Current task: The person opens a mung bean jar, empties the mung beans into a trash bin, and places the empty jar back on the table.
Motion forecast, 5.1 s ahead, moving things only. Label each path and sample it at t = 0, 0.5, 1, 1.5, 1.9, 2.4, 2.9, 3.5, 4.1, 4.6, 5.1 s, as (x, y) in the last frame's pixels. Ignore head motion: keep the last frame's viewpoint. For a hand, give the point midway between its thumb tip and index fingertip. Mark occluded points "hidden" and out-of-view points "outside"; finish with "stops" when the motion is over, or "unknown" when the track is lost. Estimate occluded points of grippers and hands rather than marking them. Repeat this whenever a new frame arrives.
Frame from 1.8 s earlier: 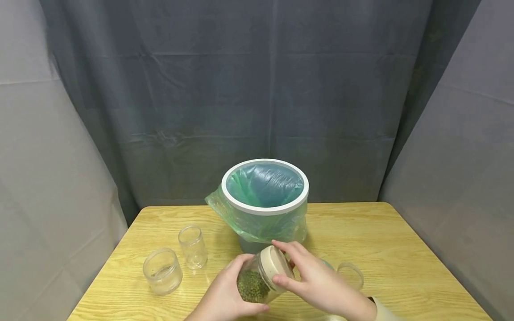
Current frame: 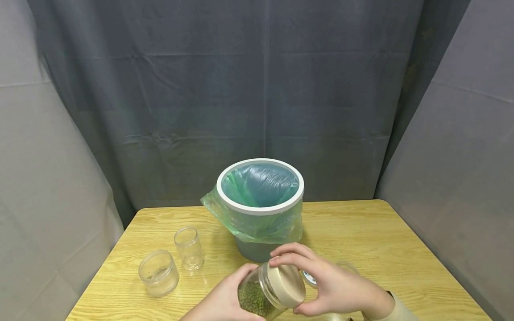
clear mung bean jar: (260, 292) (261, 287) (255, 278) (245, 271) (240, 266) (237, 262) (236, 263) (235, 263) (232, 258) (228, 248) (222, 228)
beige jar lid: (286, 284) (294, 271) (310, 262) (339, 259) (361, 261) (380, 272) (381, 275) (380, 275) (379, 276) (379, 276) hidden
left hand: (274, 289) (271, 286) (264, 276) (256, 267) (251, 261) (247, 255) (246, 254) (244, 254) (240, 251) (236, 244) (229, 222)
right hand: (292, 282) (294, 269) (308, 258) (334, 251) (356, 252) (375, 268) (377, 269) (374, 266) (357, 243) (342, 219) (329, 200)

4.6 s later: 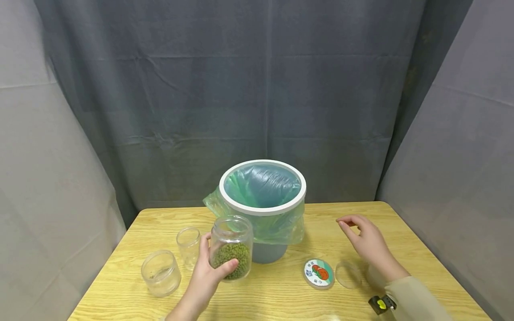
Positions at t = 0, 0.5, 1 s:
clear mung bean jar: (230, 248) (224, 228) (219, 205)
left hand: (239, 244) (232, 223) (227, 201)
right hand: (344, 220) (331, 201) (319, 174)

